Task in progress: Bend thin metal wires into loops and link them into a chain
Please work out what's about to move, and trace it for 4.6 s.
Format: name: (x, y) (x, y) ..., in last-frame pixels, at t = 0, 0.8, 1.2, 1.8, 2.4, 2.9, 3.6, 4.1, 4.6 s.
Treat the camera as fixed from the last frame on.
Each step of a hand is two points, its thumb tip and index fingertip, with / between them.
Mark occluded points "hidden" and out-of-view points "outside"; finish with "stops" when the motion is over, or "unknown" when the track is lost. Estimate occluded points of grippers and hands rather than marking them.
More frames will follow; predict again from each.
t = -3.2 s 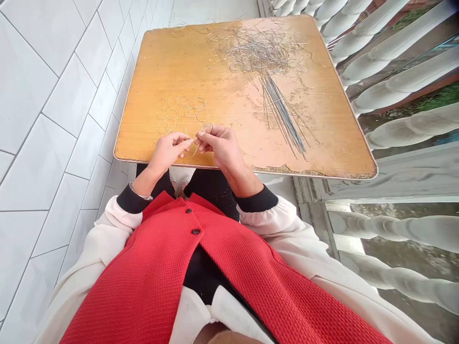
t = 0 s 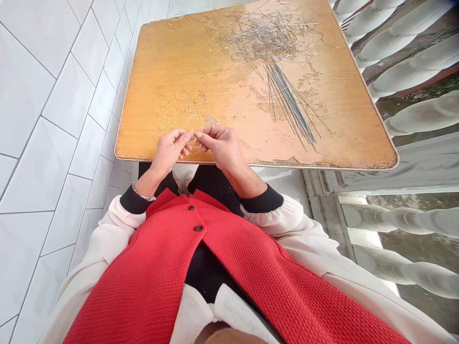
left hand: (194, 130)/(191, 142) (192, 131)/(191, 144) (191, 135)/(190, 146) (195, 131)/(192, 145) (184, 136)/(184, 127) (170, 140)/(171, 126) (178, 142)/(176, 127) (182, 146)/(187, 134) (197, 165)/(192, 145)
right hand: (188, 132)/(198, 140) (190, 143)/(193, 143) (195, 141)/(195, 143) (195, 130)/(197, 143) (192, 128)/(195, 131) (203, 139)/(195, 138) (199, 139)/(194, 138) (267, 95)/(255, 90) (195, 143)/(185, 129)

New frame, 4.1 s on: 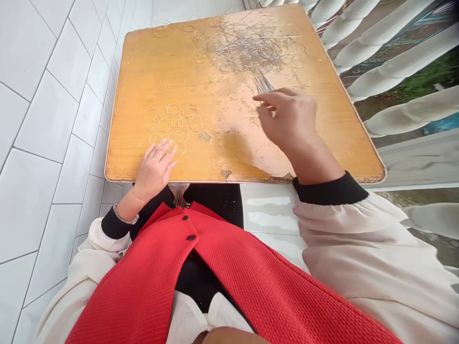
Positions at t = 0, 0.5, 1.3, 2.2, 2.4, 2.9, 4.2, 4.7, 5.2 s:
left hand: (176, 162)/(181, 150) (192, 181)/(186, 159) (196, 189)/(191, 168) (197, 192)/(194, 164) (198, 190)/(193, 165) (199, 190)/(196, 169) (197, 182)/(190, 163) (169, 167)/(171, 160) (158, 139)/(165, 130)
right hand: (258, 108)/(246, 103) (189, 158)/(177, 143) (201, 147)/(188, 131) (186, 157)/(173, 137) (184, 158)/(172, 138) (197, 143)/(182, 126) (204, 141)/(186, 138) (254, 110)/(250, 116) unknown

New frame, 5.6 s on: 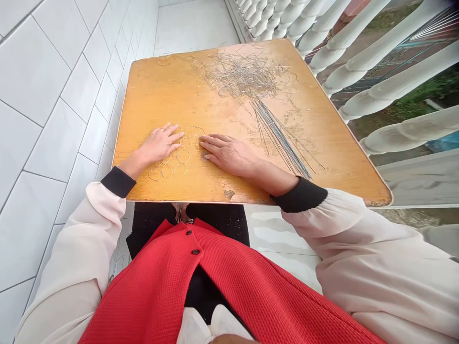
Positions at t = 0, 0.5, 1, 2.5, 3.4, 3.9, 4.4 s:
chain of wire loops: (176, 151) (178, 152) (176, 153) (173, 150) (170, 151) (170, 151) (165, 149)
left hand: (179, 145)/(183, 134) (182, 141)/(191, 133) (186, 145)/(189, 135) (162, 145)/(164, 132) (165, 149)/(163, 134) (158, 144)/(159, 130) (148, 153)/(156, 146)
right hand: (204, 154)/(197, 143) (210, 156)/(205, 144) (193, 155)/(195, 145) (189, 156)/(184, 140) (176, 159)/(170, 145) (177, 161)/(176, 143) (167, 165)/(164, 150)

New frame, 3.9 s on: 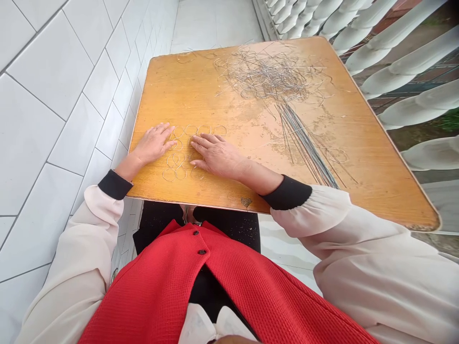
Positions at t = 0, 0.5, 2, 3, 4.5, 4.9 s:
thin metal wire strand: hidden hidden hidden hidden (194, 122) (195, 141)
left hand: (172, 142)/(174, 128) (161, 152)/(169, 145) (159, 154)/(166, 147) (170, 146)/(177, 142) (177, 121)/(176, 127) (180, 140)/(180, 148)
right hand: (191, 161)/(191, 142) (180, 165)/(178, 150) (178, 164)/(177, 143) (231, 87)/(228, 84) (218, 110)/(223, 119) (219, 129)/(222, 140)

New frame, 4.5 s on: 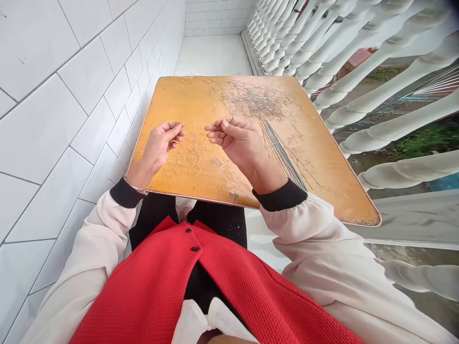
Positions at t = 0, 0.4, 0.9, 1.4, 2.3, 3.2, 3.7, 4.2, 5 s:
thin metal wire strand: (195, 127) (195, 142) (199, 159) (208, 155) (202, 174) (198, 183) (200, 181) (201, 179) (200, 170)
left hand: (182, 125)/(181, 130) (182, 140)/(183, 147) (189, 159)/(188, 164) (188, 161)/(191, 165) (194, 176)/(199, 175) (194, 155)/(194, 160) (195, 160)/(195, 164) (196, 161)/(196, 166) (197, 163)/(195, 173)
right hand: (215, 119)/(218, 126) (215, 134)/(217, 143) (209, 148)/(213, 156) (237, 137)/(233, 147) (190, 175)/(191, 178) (193, 169)/(198, 172) (196, 163)/(197, 165) (200, 162)/(199, 162) (198, 155)/(202, 161)

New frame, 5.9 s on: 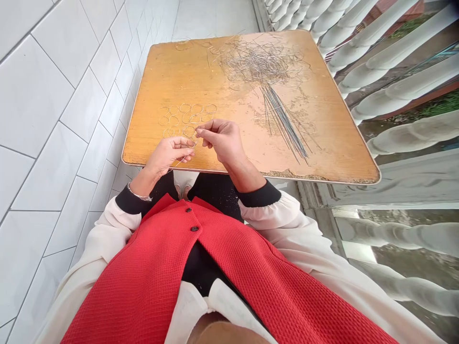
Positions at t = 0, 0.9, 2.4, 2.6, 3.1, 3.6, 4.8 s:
thin metal wire strand: (194, 140) (197, 145) (172, 143) (172, 143) (174, 149) (191, 139) (194, 141)
left hand: (192, 151)/(193, 146) (194, 150)/(192, 153) (173, 126)/(170, 128) (173, 126)/(172, 128) (175, 130)/(174, 133) (189, 145)/(189, 149) (197, 146)/(196, 150)
right hand: (191, 129)/(198, 134) (190, 122)/(195, 130) (173, 163)/(179, 167) (173, 164)/(179, 168) (175, 160)/(180, 164) (190, 130)/(186, 132) (195, 131)/(188, 133)

